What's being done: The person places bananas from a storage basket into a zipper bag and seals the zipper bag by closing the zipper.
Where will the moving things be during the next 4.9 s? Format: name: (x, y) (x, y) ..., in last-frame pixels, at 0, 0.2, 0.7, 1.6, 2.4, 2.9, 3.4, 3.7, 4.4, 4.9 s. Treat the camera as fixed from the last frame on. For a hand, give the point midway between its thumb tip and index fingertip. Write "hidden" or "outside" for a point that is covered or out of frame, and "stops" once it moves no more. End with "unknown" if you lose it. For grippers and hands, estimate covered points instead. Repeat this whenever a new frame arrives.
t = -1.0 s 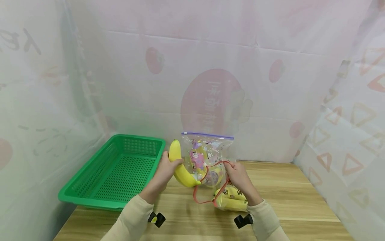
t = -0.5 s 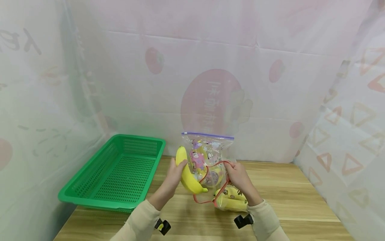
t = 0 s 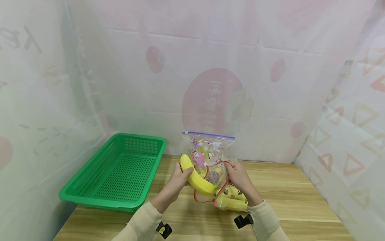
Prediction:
yellow banana: (196, 179) (200, 183) (206, 190) (213, 191) (222, 196) (228, 198) (227, 198) (227, 197) (231, 195) (233, 202)
left hand: (185, 165) (188, 169) (192, 173) (202, 181) (207, 184) (208, 189) (204, 188) (208, 195) (207, 189) (205, 189)
right hand: (221, 168) (221, 168) (222, 167) (220, 167) (220, 167) (220, 167) (220, 166) (219, 164) (221, 159) (216, 150)

